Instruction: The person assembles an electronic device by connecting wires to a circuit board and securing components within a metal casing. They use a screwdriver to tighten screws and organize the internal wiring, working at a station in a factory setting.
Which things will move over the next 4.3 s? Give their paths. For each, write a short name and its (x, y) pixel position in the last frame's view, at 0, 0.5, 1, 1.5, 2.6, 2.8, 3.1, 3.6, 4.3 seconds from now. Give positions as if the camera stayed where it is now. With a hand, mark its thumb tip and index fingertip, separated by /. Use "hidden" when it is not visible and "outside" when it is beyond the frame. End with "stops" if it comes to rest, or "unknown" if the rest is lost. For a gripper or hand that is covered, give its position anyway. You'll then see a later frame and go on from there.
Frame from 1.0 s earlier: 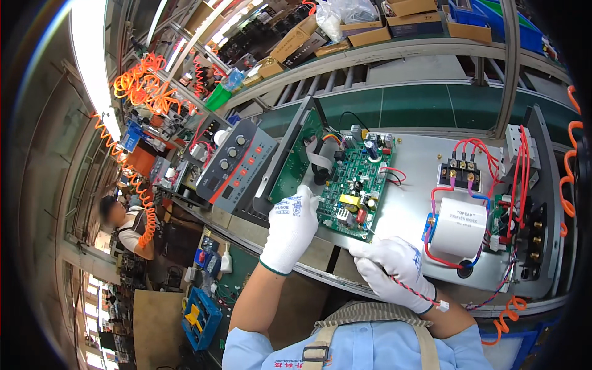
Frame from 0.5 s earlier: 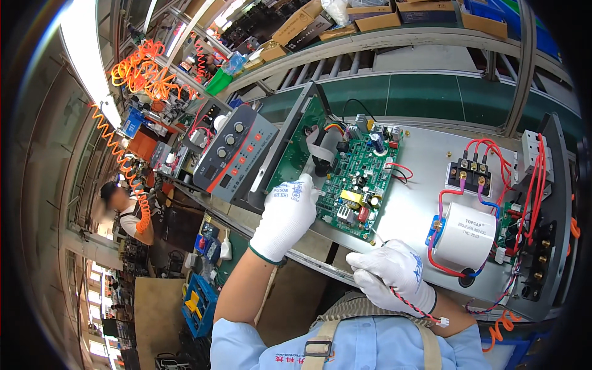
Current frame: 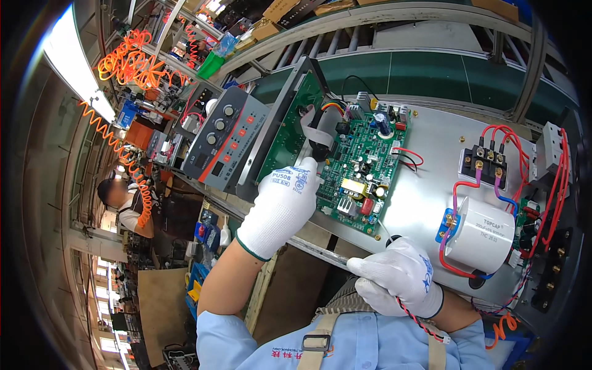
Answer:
red and black twisted wire with white connectors: (413, 318) (438, 305) (353, 219) (400, 213) hidden hidden hidden hidden hidden
left hand: (314, 180)/(306, 176) (312, 187)/(314, 172) (335, 221)/(345, 181) (349, 247)/(337, 211) (320, 245)/(300, 237) (324, 221)/(313, 202) (322, 221)/(315, 203) (322, 220)/(316, 205) (257, 294)/(257, 291)
right hand: (357, 282)/(351, 262) (386, 245)/(369, 227) (359, 234)/(360, 213) (415, 214)/(411, 212) (310, 250)/(310, 242) (331, 206)/(334, 200) (332, 199)/(339, 195) (337, 199)/(344, 195) (357, 178)/(346, 171)

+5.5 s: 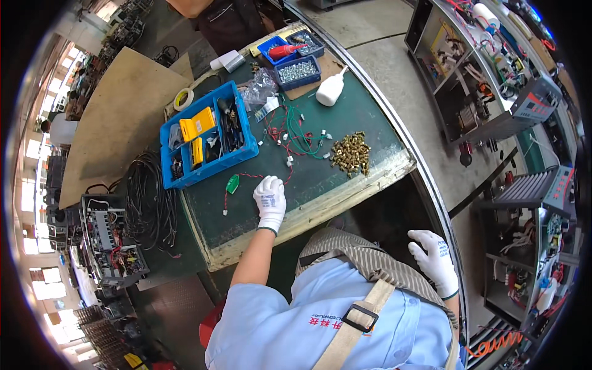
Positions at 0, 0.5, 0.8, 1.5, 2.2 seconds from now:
red and black twisted wire with white connectors: (252, 176) (244, 177) (251, 180) (234, 161) (161, 158)
small green piece: (232, 183) (232, 183) hidden hidden (318, 165)
left hand: (284, 189)/(279, 179) (273, 192)/(268, 186) (277, 175)/(282, 177) (175, 142)/(179, 139) (139, 158)/(147, 142)
right hand: (412, 246)/(412, 235) (408, 240)/(407, 230) (347, 210)/(349, 183) (317, 207)/(324, 213) (296, 145)/(299, 148)

